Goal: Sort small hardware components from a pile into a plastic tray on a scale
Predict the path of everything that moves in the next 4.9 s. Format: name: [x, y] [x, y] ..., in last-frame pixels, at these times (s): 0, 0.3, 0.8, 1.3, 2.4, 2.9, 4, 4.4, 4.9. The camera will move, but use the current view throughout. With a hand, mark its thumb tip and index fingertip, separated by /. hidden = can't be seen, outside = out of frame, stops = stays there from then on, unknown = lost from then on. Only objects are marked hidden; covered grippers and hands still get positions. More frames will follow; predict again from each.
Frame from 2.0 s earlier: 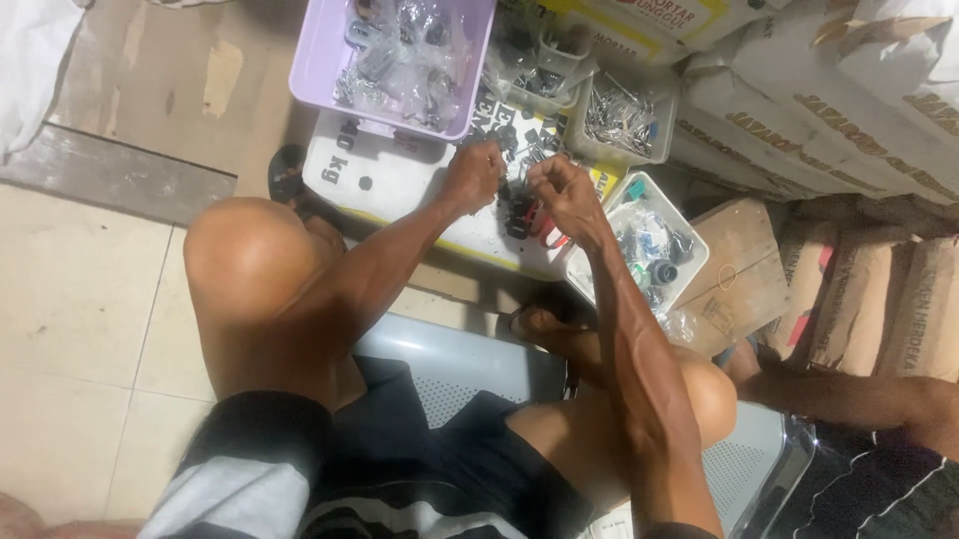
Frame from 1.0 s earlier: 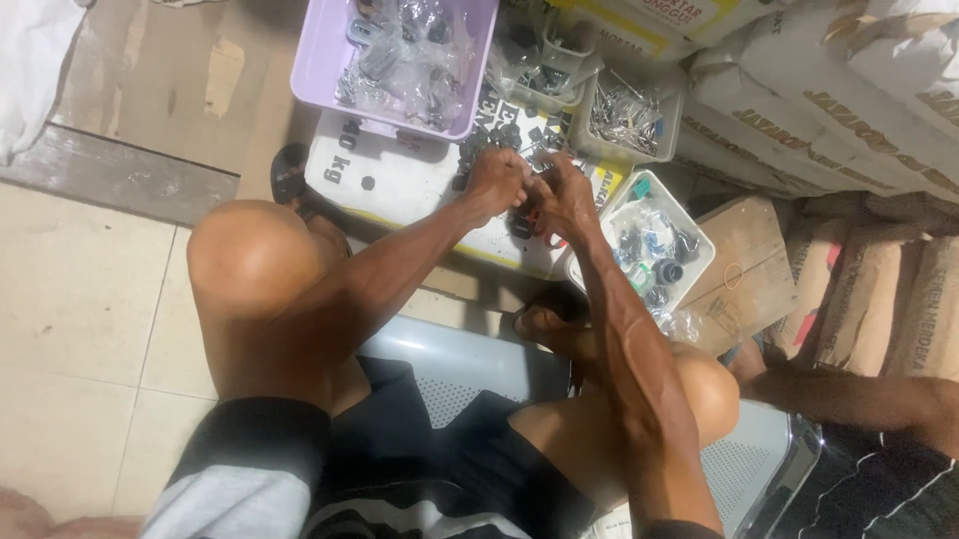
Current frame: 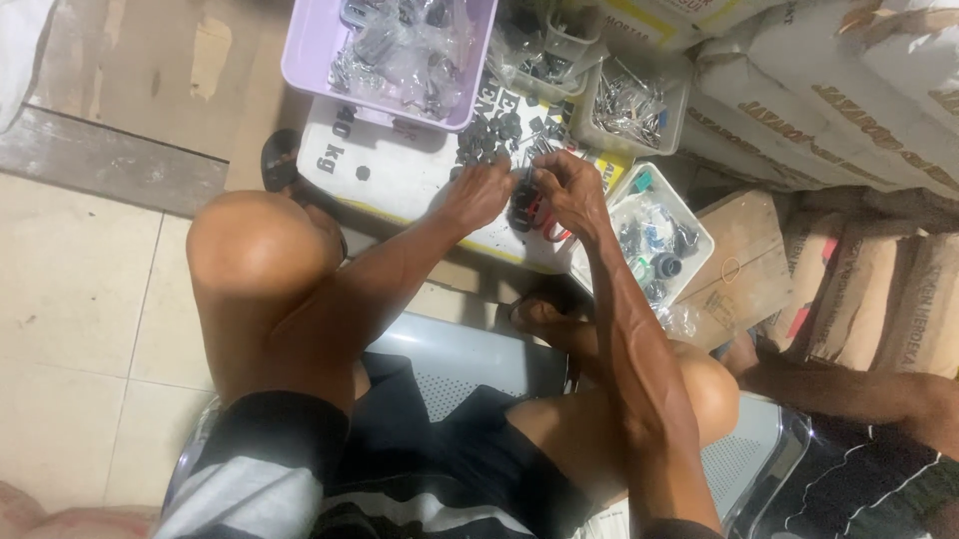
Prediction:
left hand: [506, 187]/[500, 198] [500, 150]/[507, 156] [509, 148]/[514, 145] [526, 157]/[534, 154] [496, 185]/[500, 172] [504, 165]/[511, 165] [503, 160]/[507, 165] [491, 182]/[498, 177] [501, 162]/[501, 176]
right hand: [537, 173]/[532, 162] [541, 171]/[536, 157] [543, 165]/[537, 158] [533, 165]/[535, 158] [511, 155]/[511, 149] [539, 165]/[535, 160] [568, 162]/[573, 163] [535, 187]/[531, 180] [531, 180]/[534, 175]

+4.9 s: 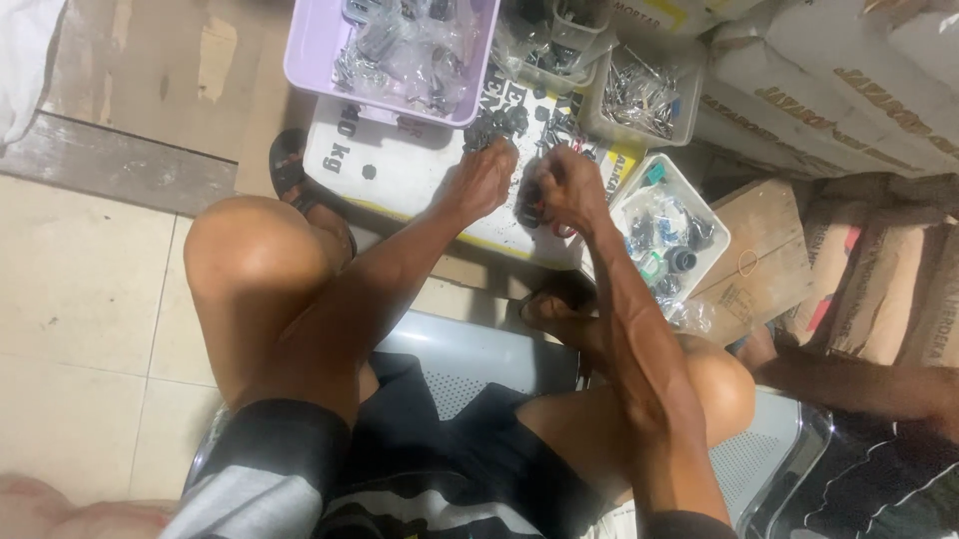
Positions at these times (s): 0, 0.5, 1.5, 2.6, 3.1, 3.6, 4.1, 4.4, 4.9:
small metal nail: hidden hidden hidden hidden [586, 143] [660, 152] [583, 143] [582, 140] [573, 123]
left hand: [511, 158]/[511, 172] [508, 154]/[510, 166] [513, 150]/[524, 152] [507, 160]/[504, 164] [517, 149]/[516, 152] [583, 93]/[574, 93] [559, 115]/[558, 103] [555, 115]/[555, 104] [562, 117]/[571, 110]
right hand: [542, 175]/[545, 170] [551, 168]/[546, 163] [535, 170]/[531, 167] [535, 186]/[527, 179] [587, 145]/[589, 139] [661, 151]/[670, 152] [586, 144]/[592, 134] [591, 140]/[593, 131] [570, 126]/[575, 114]

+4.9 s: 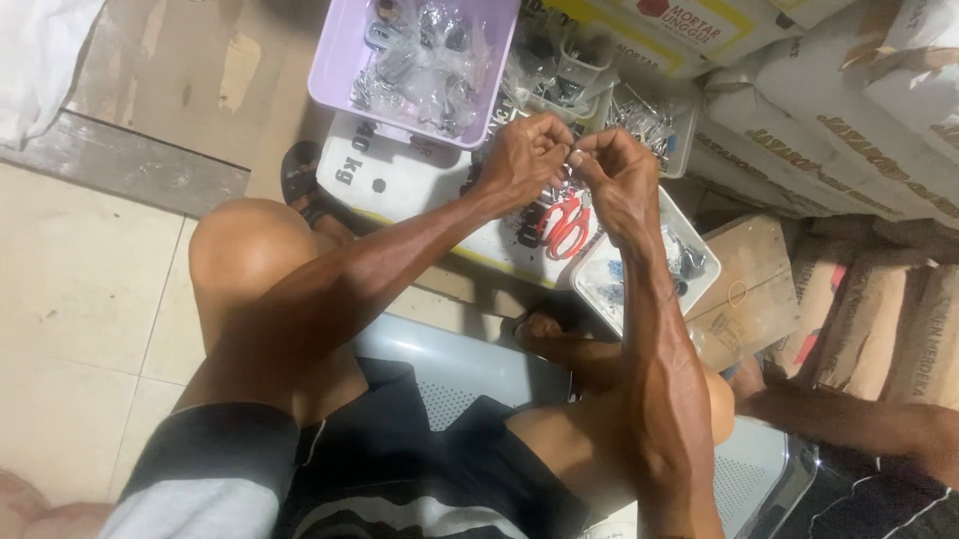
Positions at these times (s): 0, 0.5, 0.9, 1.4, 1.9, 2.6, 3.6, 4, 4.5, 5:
left hand: [563, 147]/[572, 141] [514, 190]/[520, 187] [497, 207]/[493, 216] [497, 197]/[495, 201] [511, 178]/[513, 190] [508, 175]/[513, 176] [535, 172]/[542, 172] [510, 188]/[511, 186] [489, 194]/[489, 189] [499, 189]/[501, 193]
right hand: [570, 155]/[575, 145] [572, 198]/[575, 175] [524, 184]/[533, 173] [524, 179]/[529, 177] [566, 168]/[556, 164] [535, 177]/[538, 176] [540, 184]/[543, 164] [573, 182]/[575, 180] [526, 171]/[522, 163] [542, 197]/[539, 196]

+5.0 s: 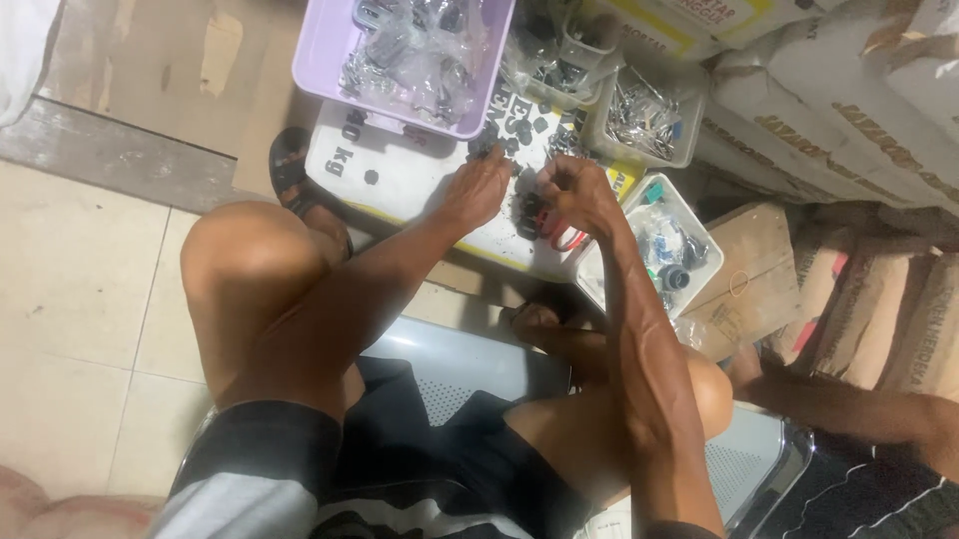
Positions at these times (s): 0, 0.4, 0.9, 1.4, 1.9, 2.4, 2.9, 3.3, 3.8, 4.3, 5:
small metal nail: [541, 178] [540, 178] [535, 183] [532, 175] [551, 155] hidden hidden hidden hidden hidden hidden
left hand: [498, 177]/[500, 181] [493, 171]/[496, 176] [506, 168]/[512, 174] [515, 160]/[525, 164] [539, 148]/[549, 153] [507, 178]/[513, 176] [518, 173]/[518, 169] [518, 162]/[523, 157] [533, 169]/[542, 167] [526, 168]/[533, 166] [506, 158]/[509, 162]
right hand: [543, 186]/[540, 185] [541, 181]/[537, 170] [541, 193]/[535, 185] [538, 187]/[534, 173] [560, 162]/[562, 158] [564, 192]/[561, 183] [550, 207]/[549, 197] [553, 186]/[548, 182] [547, 185]/[543, 180] [570, 185]/[571, 168] [557, 186]/[553, 184]

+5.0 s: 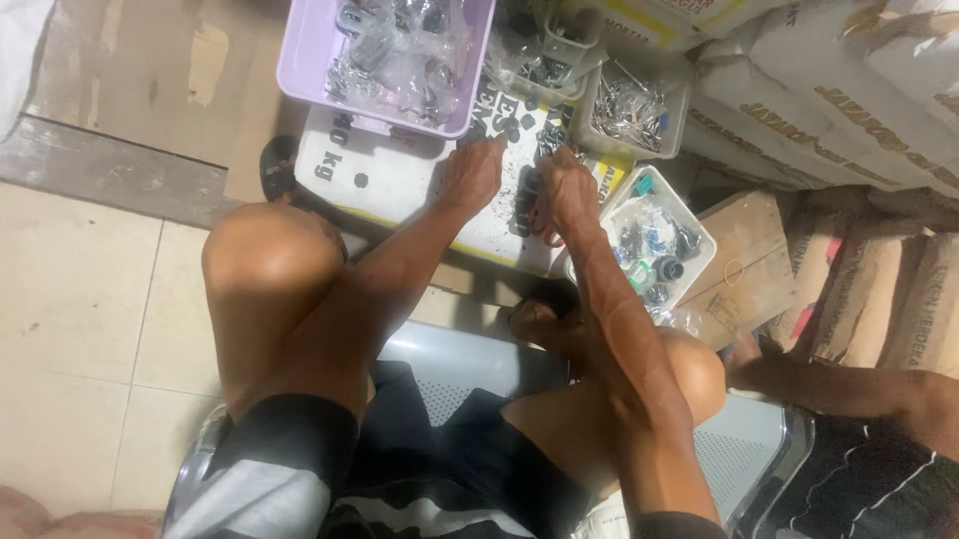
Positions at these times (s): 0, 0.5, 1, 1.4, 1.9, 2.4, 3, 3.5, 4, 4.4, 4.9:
small metal nail: hidden [581, 140] [544, 164] [540, 156] hidden hidden hidden hidden hidden hidden hidden
left hand: [494, 154]/[497, 158] [508, 155]/[511, 162] [513, 148]/[521, 143] [531, 155]/[539, 152] [523, 165]/[527, 161] [486, 167]/[485, 166] [507, 144]/[513, 142] [512, 151]/[510, 159] [510, 149]/[512, 155] [519, 154]/[529, 155] [531, 155]/[540, 159]
right hand: [546, 180]/[542, 179] [585, 142]/[581, 137] [549, 164]/[546, 161] [541, 167]/[541, 164] [576, 178]/[581, 156] [557, 182]/[553, 178] [560, 174]/[557, 173] [568, 162]/[562, 161] [553, 180]/[550, 170] [553, 178]/[549, 169] [564, 176]/[557, 166]

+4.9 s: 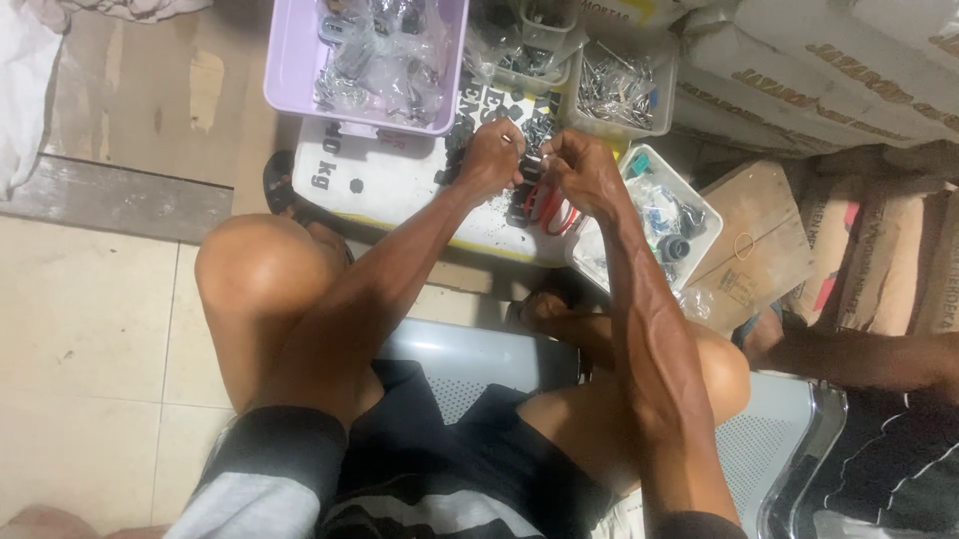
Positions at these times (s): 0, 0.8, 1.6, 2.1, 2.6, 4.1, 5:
small metal nail: hidden hidden hidden [540, 169] [564, 149] [546, 115] hidden
left hand: [516, 146]/[525, 150] [512, 147]/[513, 155] [474, 153]/[476, 152] [482, 140]/[484, 140] [503, 153]/[495, 145] [536, 111]/[551, 106] [489, 208]/[492, 200]
right hand: [550, 164]/[541, 155] [569, 175]/[575, 150] [534, 177]/[541, 181] [534, 175]/[540, 177] [568, 148]/[576, 143] [546, 124]/[547, 94] [527, 177]/[527, 169]

